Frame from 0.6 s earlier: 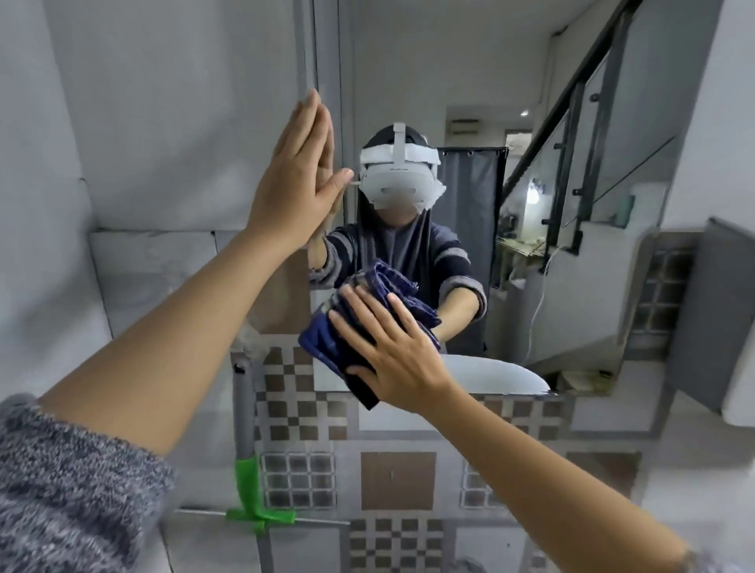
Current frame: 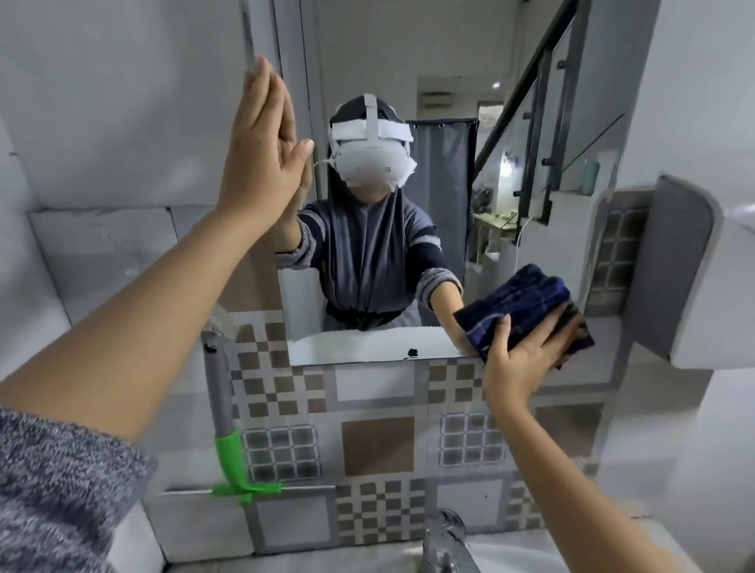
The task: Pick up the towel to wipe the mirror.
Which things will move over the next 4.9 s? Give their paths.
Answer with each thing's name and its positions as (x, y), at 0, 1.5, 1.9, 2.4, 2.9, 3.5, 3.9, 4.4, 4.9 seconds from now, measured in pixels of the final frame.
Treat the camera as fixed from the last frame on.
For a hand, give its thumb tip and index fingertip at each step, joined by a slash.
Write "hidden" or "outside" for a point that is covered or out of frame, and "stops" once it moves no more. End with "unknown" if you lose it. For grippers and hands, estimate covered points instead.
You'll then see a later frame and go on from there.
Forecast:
blue plaid towel: (525, 317) (325, 360) (280, 422) (241, 535) (120, 392) (125, 273) (132, 287) (110, 291) (125, 288)
left hand: (305, 132)/(270, 72) (279, 347)/(277, 336) (273, 355)/(289, 329) (199, 431)/(221, 405) (48, 328)/(69, 308) (57, 221)/(73, 209) (71, 233)/(82, 221) (80, 249)/(94, 233) (108, 262)/(108, 243)
right hand: (502, 312)/(560, 303) (314, 378)/(326, 327) (326, 389)/(321, 340) (267, 450)/(255, 433) (121, 300)/(120, 295) (128, 204)/(127, 209) (142, 226)/(131, 227) (95, 263)/(114, 230) (120, 268)/(128, 237)

